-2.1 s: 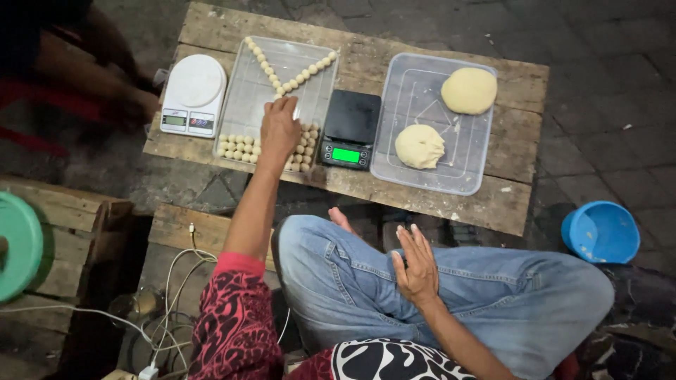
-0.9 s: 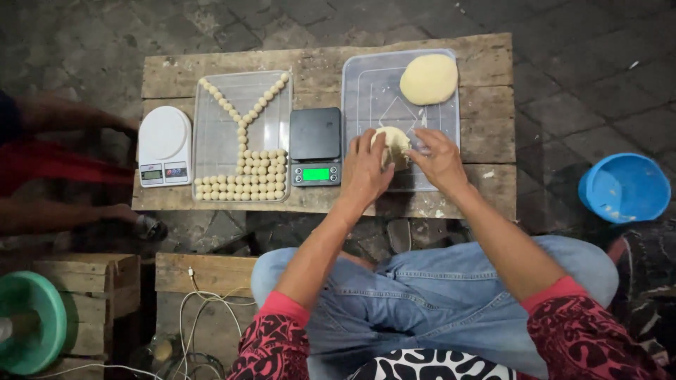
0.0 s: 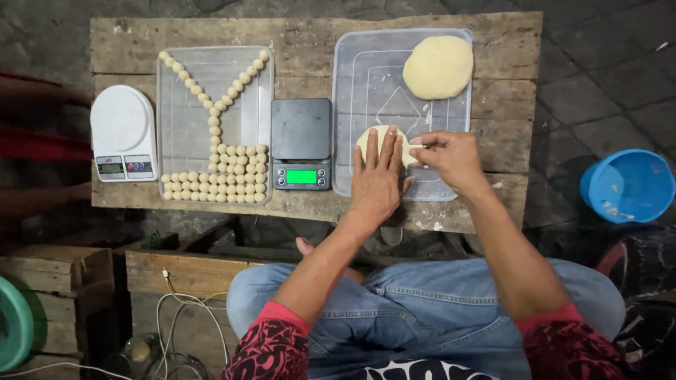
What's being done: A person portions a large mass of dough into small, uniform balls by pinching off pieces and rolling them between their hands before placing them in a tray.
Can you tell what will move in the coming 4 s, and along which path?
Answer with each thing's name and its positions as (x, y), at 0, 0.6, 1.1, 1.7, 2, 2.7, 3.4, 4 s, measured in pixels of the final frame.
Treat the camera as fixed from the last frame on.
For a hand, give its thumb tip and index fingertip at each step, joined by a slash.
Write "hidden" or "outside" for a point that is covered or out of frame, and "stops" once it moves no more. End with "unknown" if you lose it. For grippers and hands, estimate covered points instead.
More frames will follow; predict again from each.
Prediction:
small dough piece: (413, 152) (416, 146) (407, 159) (431, 144) (424, 147) (391, 148) (302, 137) (302, 137)
left hand: (412, 180)/(399, 138) (403, 157)/(396, 127) (404, 159)/(404, 145) (388, 153)/(388, 147) (379, 155)/(377, 144) (393, 152)/(391, 143) (294, 141)/(278, 122) (284, 141)/(279, 127)
right hand: (415, 154)/(415, 140) (431, 143)/(429, 126) (411, 158)/(414, 145) (432, 140)/(437, 129) (425, 143)/(429, 131) (404, 160)/(405, 133) (426, 143)/(425, 135) (415, 153)/(419, 150)

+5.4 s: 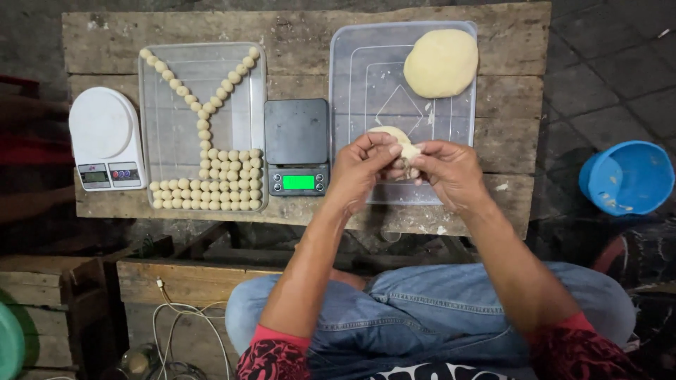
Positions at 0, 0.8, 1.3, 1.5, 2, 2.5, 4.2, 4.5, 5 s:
left hand: (395, 149)/(393, 140) (405, 157)/(399, 140) (402, 154)/(406, 153) (404, 151)/(409, 156) (413, 172)/(417, 160) (437, 197)/(451, 185) (453, 217)/(474, 205) (429, 272)/(464, 218) (444, 215)/(451, 208)
right hand: (415, 161)/(417, 147) (414, 156)/(420, 141) (423, 161)/(429, 147) (413, 162)/(421, 148) (406, 165)/(402, 137) (431, 209)/(443, 156) (446, 315)/(487, 258) (405, 310)/(428, 254) (417, 274)/(437, 230)

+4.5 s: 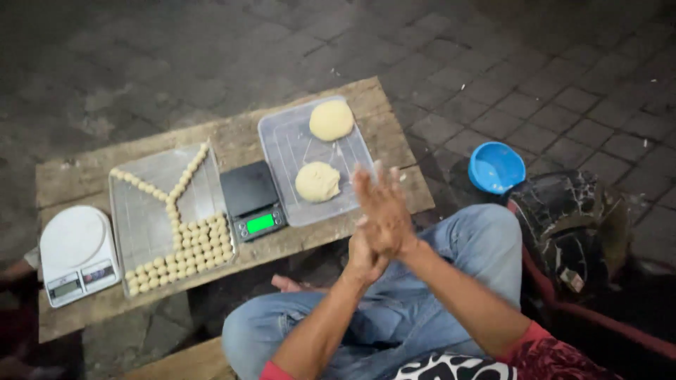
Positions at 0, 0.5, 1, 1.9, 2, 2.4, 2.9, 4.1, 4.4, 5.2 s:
smaller torn dough mass: (317, 182) (317, 182) (317, 182) (317, 182) (317, 182) (317, 182) (317, 182) (300, 197) (302, 199) (298, 193)
small dough piece: hidden hidden (347, 216) hidden hidden hidden (217, 220) (212, 225) stops
small dough piece: hidden hidden hidden hidden hidden hidden hidden (325, 194) (326, 196) (307, 182)
left hand: (356, 214)/(362, 178) (359, 193)/(368, 196) (355, 212)/(352, 205) (207, 215)/(203, 206) (211, 217)/(207, 209) (214, 223)/(216, 218) (208, 228)/(212, 218) (325, 207)/(318, 188) (322, 205)/(320, 189) (315, 186)/(307, 178)
right hand: (354, 246)/(348, 200) (356, 228)/(351, 193) (324, 347)/(323, 348) (384, 205)/(396, 214) (379, 202)/(390, 211) (374, 202)/(385, 214) (359, 195)/(361, 189) (325, 201)/(323, 194) (328, 203)/(324, 196) (338, 173)/(321, 183)

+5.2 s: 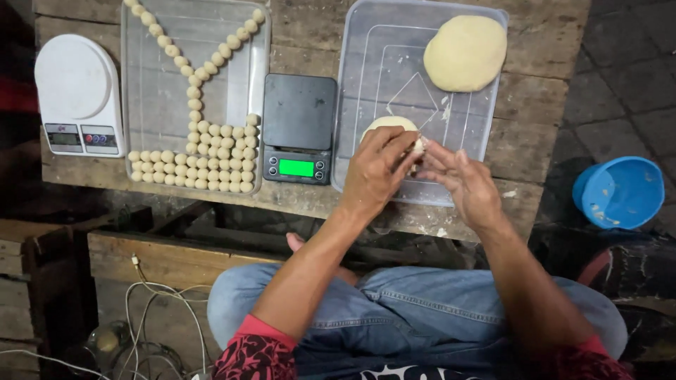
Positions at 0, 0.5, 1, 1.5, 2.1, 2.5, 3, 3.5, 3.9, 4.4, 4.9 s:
small dough piece: (417, 148) (327, 104) (303, 110) (301, 120) (301, 120) (301, 120) (303, 114) (304, 109) (416, 156) (421, 158) (432, 150)
tiny dough scrap: hidden hidden hidden hidden (428, 162) (421, 146) (332, 110) hidden hidden hidden hidden
left hand: (422, 156)/(418, 136) (327, 108)/(317, 99) (307, 109)/(287, 86) (412, 159)/(417, 145) (402, 155)/(413, 147) (418, 158)/(413, 135) (333, 117)/(331, 111) (307, 121)/(302, 111) (404, 159)/(406, 149) (411, 151)/(410, 148) (421, 148)/(423, 157)
right hand: (467, 151)/(428, 138) (465, 143)/(456, 126) (439, 148)/(440, 142) (424, 165)/(424, 150) (437, 162)/(441, 152) (446, 160)/(436, 141) (428, 157)/(427, 142) (421, 160)/(420, 148) (417, 166)/(422, 146) (428, 162)/(430, 152) (430, 155)/(439, 142)

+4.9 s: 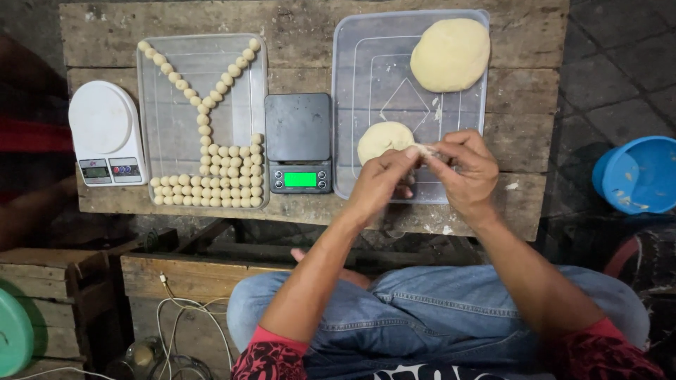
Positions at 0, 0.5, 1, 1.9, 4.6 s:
left hand: (413, 150)/(419, 159) (414, 157)/(405, 140) (413, 156)/(412, 151) (413, 160)/(408, 145) (430, 191)/(450, 196)
right hand: (424, 156)/(432, 143) (422, 161)/(429, 143) (425, 165)/(432, 147) (424, 159)/(432, 140) (421, 219)/(436, 162)

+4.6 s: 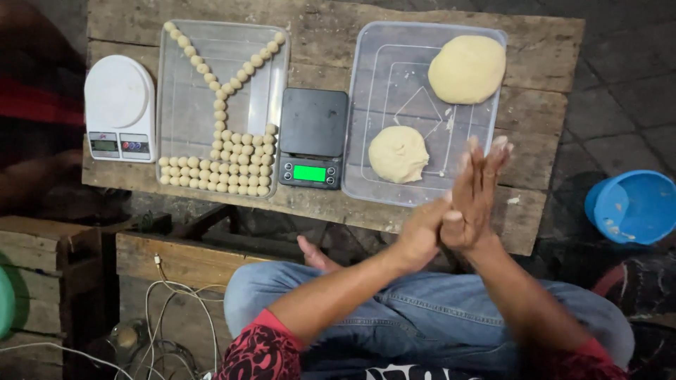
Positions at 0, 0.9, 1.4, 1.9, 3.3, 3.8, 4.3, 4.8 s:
small dough piece: hidden hidden (264, 113) (273, 123) (279, 127) stops
small dough piece: hidden hidden hidden hidden (429, 161) (437, 172) (460, 167) (424, 156)
left hand: (443, 196)/(462, 202) (437, 182)/(443, 173) (270, 115)/(265, 98) (270, 132)/(270, 112) (407, 187)/(414, 142) (412, 178)/(427, 150) (410, 170)/(418, 142) (438, 172)/(423, 136)
right hand: (433, 222)/(454, 167) (465, 190)/(486, 125) (459, 165)/(463, 126) (451, 156)/(452, 134) (426, 169)/(430, 156) (435, 174)/(443, 160) (468, 170)/(477, 157) (513, 166)/(463, 129)

